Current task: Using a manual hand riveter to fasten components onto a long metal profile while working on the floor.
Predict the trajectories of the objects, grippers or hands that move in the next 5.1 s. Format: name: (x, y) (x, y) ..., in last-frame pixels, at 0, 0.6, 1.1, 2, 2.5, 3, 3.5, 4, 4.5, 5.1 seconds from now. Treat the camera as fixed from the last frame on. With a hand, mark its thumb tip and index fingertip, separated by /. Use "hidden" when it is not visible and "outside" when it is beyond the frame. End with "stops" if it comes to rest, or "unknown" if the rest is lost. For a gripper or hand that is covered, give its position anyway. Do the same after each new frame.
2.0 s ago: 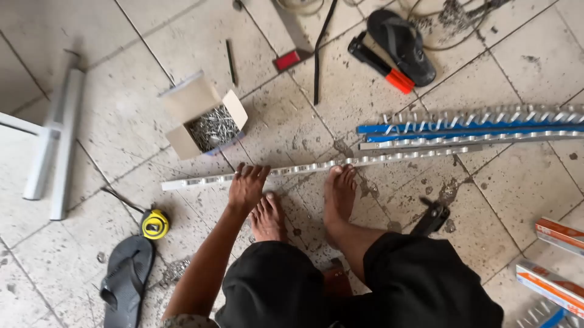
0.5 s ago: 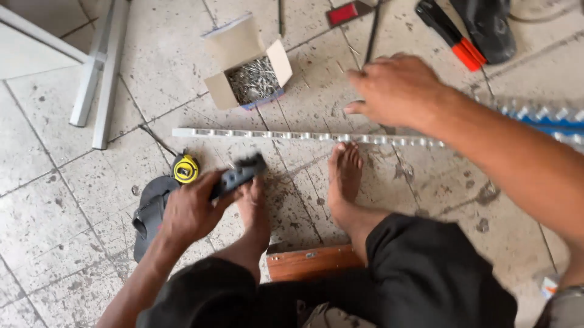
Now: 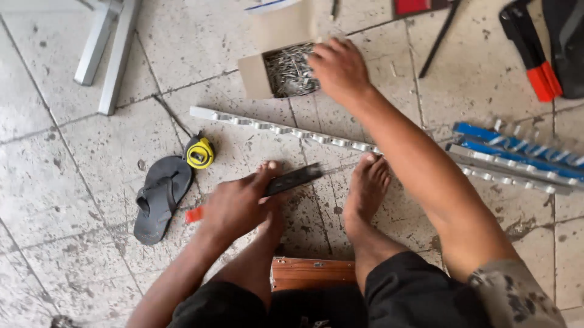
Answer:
black hand riveter with orange grips: (260, 191) (255, 193) (272, 196) (257, 203) (422, 198) (496, 180) (413, 185) (364, 166) (354, 159) (360, 174)
long silver metal profile with hooks: (365, 148) (365, 148) (365, 148) (365, 148) (365, 148) (365, 148) (365, 148) (335, 143) (340, 142) (340, 142)
small silver blind rivet: hidden (332, 102) (335, 175) hidden hidden hidden hidden hidden hidden hidden
left hand: (283, 197)/(277, 166) (282, 197)/(271, 172) (297, 197)/(294, 175) (273, 200)/(276, 195) (423, 225)/(429, 201) (505, 224)/(493, 167) (335, 145)/(333, 128) (321, 142)/(322, 135) (324, 165)/(315, 153) (315, 143)/(343, 151)
right hand: (320, 66)/(311, 58) (326, 88)/(327, 89) (343, 178)/(337, 169) (320, 183)/(350, 213) (380, 172)/(371, 143) (466, 143)/(466, 129) (404, 188)/(410, 190) (359, 174)/(367, 167) (351, 171)/(363, 164) (393, 187)/(390, 168)

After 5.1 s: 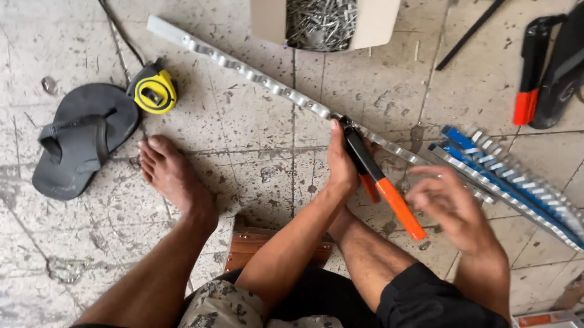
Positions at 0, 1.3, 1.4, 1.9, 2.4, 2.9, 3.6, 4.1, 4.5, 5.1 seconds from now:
black hand riveter with orange grips: (374, 171) (364, 160) (373, 170) (363, 157) (360, 157) (362, 163) (361, 162) (377, 174) (361, 161) (377, 186)
left hand: (331, 122)/(359, 140) (327, 117)/(364, 139) (330, 123)/(357, 142) (325, 118)/(364, 143) (326, 119)/(363, 142) (325, 123)/(367, 147) (328, 126)/(368, 149) (334, 124)/(371, 149) (334, 124)/(368, 151) (335, 128)/(365, 162)
right hand: (417, 199)/(412, 174) (373, 196)/(389, 187) (412, 207)/(410, 215) (367, 190)/(379, 185) (360, 184)/(368, 181) (364, 195)/(375, 184) (362, 194)/(373, 186) (392, 184)/(391, 169) (360, 181)/(374, 185) (384, 212)/(396, 229)

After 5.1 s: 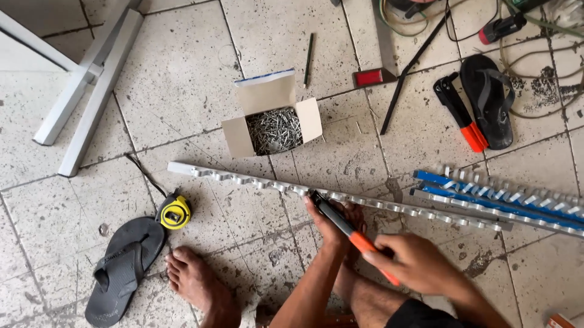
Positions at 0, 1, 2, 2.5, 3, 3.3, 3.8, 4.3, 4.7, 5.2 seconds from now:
black hand riveter with orange grips: (352, 235) (353, 234) (347, 223) (339, 221) (345, 224) (341, 223) (436, 223) (466, 217) (372, 225) (244, 286)
left hand: (305, 199)/(337, 218) (304, 198)/(336, 216) (306, 195)/(336, 208) (304, 197)/(335, 212) (303, 196)/(337, 210) (302, 197)/(334, 214) (409, 188)/(428, 175) (444, 192)/(469, 203) (387, 231)/(384, 222) (270, 297)/(274, 277)
right hand: (365, 255)/(384, 269) (371, 244)/(378, 251) (349, 253)/(359, 229) (352, 237)/(355, 230) (348, 253)/(360, 238) (350, 236)/(354, 234) (451, 262)/(467, 217) (471, 249)/(487, 222) (376, 231)/(378, 211) (284, 131)/(294, 126)

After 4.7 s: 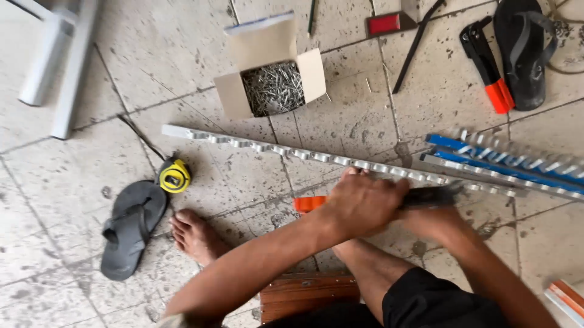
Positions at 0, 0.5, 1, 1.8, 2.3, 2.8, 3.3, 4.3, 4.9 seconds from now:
black hand riveter with orange grips: (379, 200) (243, 257) (255, 229) (281, 202) (278, 192) (389, 202) (475, 159) (366, 190) (364, 187)
small silver blind rivet: hidden hidden (316, 60) (378, 171) (387, 172) hidden hidden hidden hidden
left hand: (394, 207)/(392, 196) (270, 267)/(274, 248) (292, 229)/(284, 208) (325, 202)/(315, 182) (328, 185)/(310, 170) (426, 202)/(407, 177) (470, 172)/(460, 128) (335, 164)/(329, 160) (321, 172)/(355, 163)
right hand: (383, 202)/(386, 182) (287, 93)/(297, 87) (315, 59)/(324, 59) (377, 161)/(378, 156) (400, 162)/(398, 161) (360, 188)/(345, 144) (415, 174)/(443, 148) (373, 204)/(380, 190) (365, 201)/(374, 189)

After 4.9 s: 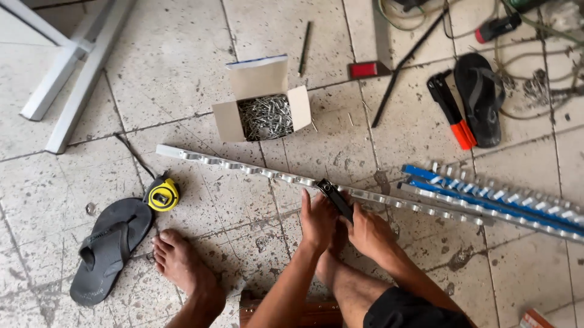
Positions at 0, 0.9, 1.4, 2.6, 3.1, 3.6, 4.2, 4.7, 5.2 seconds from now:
black hand riveter with orange grips: (345, 208) (349, 212) (346, 214) (356, 219) (347, 215) (345, 211) (346, 212) (346, 215) (354, 224)
left hand: (306, 191)/(337, 184) (318, 186)/(346, 200) (317, 185)/(345, 196) (317, 185)/(345, 201) (313, 186)/(344, 199) (195, 249)/(158, 229) (191, 247)/(160, 231) (310, 184)/(343, 198) (316, 183)/(343, 202)
right hand: (346, 220)/(355, 210) (367, 241)/(374, 225) (352, 231)/(363, 238) (373, 235)/(372, 225) (352, 233)/(364, 235) (348, 238)/(358, 238) (351, 232)/(360, 233) (344, 245)/(356, 243) (385, 224)/(373, 222)

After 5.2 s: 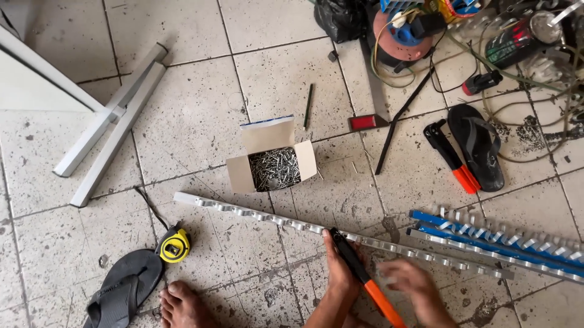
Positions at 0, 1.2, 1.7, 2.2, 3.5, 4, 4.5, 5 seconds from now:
black hand riveter with orange grips: (363, 276) (358, 268) (355, 268) (358, 266) (486, 275) (458, 264) (366, 247) (320, 260)
left hand: (323, 233)/(350, 252) (325, 236)/(353, 252) (342, 244)/(361, 251) (377, 257)/(352, 246) (474, 273)/(471, 265) (275, 164)/(277, 159) (334, 201)/(358, 186) (296, 220)/(303, 217)
right hand: (395, 276)/(382, 273) (367, 290)/(385, 288) (362, 288)/(369, 288) (364, 284)/(366, 281) (434, 284)/(442, 289) (437, 264)/(432, 268) (392, 259)/(398, 261) (435, 174)/(458, 169)

